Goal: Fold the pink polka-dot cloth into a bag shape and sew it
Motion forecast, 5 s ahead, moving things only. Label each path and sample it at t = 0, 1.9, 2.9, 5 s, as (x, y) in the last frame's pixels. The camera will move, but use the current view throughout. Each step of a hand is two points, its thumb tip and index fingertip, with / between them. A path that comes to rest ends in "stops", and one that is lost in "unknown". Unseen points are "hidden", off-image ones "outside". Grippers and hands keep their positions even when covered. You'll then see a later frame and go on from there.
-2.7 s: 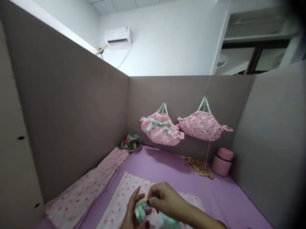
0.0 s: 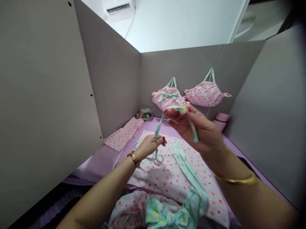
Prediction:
thin mint-green fabric strap: (159, 130) (128, 132) (124, 138) (124, 138)
wide mint-green fabric sash with bow: (184, 202) (185, 199) (168, 191) (160, 203)
left hand: (165, 138)/(163, 135) (132, 141)/(131, 134) (164, 156)/(167, 154) (150, 172)/(149, 173)
right hand: (185, 111)/(184, 114) (180, 161)/(181, 159) (171, 171)/(175, 154) (147, 203)/(143, 190)

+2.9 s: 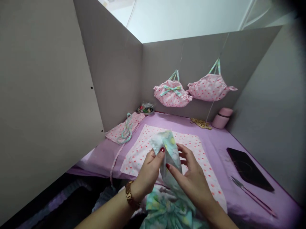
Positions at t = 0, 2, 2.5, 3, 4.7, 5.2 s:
pink polka-dot cloth: (178, 153) (178, 153) (178, 153) (178, 153) (172, 161) (172, 161)
wide mint-green fabric sash with bow: (168, 181) (161, 192) (153, 170) (134, 191) (150, 217) (150, 217)
left hand: (165, 148)/(169, 146) (151, 163)/(150, 164) (101, 128)/(100, 126) (109, 138)/(107, 136) (123, 166)/(122, 165) (128, 162)/(123, 168)
right hand: (172, 163)/(176, 147) (148, 191)/(144, 180) unknown

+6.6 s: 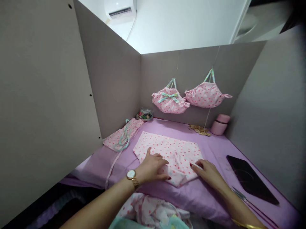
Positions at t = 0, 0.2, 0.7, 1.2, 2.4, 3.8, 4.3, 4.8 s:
pink polka-dot cloth: (170, 155) (171, 156) (168, 159) (168, 160) (171, 158) (170, 162) stops
left hand: (171, 180)/(170, 167) (176, 192)/(167, 189) (175, 200)/(172, 201) (156, 150)/(157, 152) (170, 204)/(168, 204) (157, 171)/(156, 165) (146, 150)/(141, 155) (145, 150)/(142, 155)
right hand: (192, 165)/(197, 168) (196, 163)/(201, 168) (185, 162)/(189, 166) (174, 159)/(174, 158) (158, 154)/(160, 154) (179, 176)/(176, 168) (187, 162)/(191, 166) (156, 177)/(155, 176)

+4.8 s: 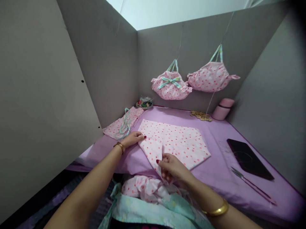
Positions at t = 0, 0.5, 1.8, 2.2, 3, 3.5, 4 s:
pink polka-dot cloth: (172, 146) (173, 146) (169, 146) (170, 149) (168, 134) stops
left hand: (146, 137)/(143, 142) (146, 139)/(145, 140) (148, 136)/(149, 133) (144, 123)/(142, 123) (169, 144)/(171, 134) unknown
right hand: (157, 161)/(157, 161) (161, 167)/(166, 178) (176, 133)/(176, 130) (194, 127)/(195, 129) (170, 130)/(164, 124) (162, 132)/(159, 125) (180, 140)/(176, 128)

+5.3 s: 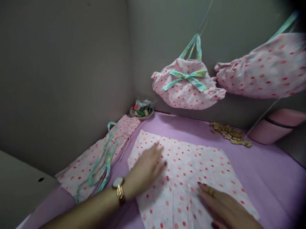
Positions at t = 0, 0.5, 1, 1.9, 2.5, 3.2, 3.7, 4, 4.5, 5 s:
pink polka-dot cloth: (184, 183) (185, 182) (182, 184) (182, 182) (179, 185) (177, 187) stops
left hand: (164, 165)/(164, 150) (157, 157)/(163, 160) (143, 162)/(152, 161) (148, 173)/(153, 156) (199, 210)/(209, 196) (191, 158)/(186, 147) (191, 152)/(185, 143) (190, 154)/(187, 143) (194, 177)/(187, 182) (199, 205)/(198, 210)

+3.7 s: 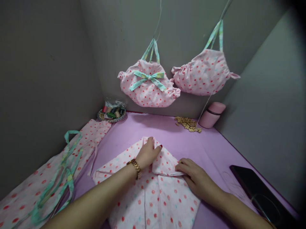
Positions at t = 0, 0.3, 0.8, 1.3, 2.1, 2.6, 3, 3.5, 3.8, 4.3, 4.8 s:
left hand: (160, 147)/(155, 139) (159, 149)/(157, 139) (161, 170)/(157, 176) (166, 194)/(166, 199) (158, 142)/(158, 136) (170, 155)/(169, 144) (164, 153)/(162, 153) (161, 178)/(161, 186) (158, 177)/(159, 182) (168, 186)/(171, 173) (183, 214)/(174, 175)
right hand: (185, 174)/(177, 176) (191, 163)/(193, 173) (197, 172)/(197, 177) (195, 179)/(192, 179) (200, 175)/(194, 175) (174, 185)/(171, 159) (201, 170)/(192, 160) (202, 183)/(202, 186) (201, 179)/(204, 185) (200, 174)/(196, 173) (188, 194)/(184, 168)

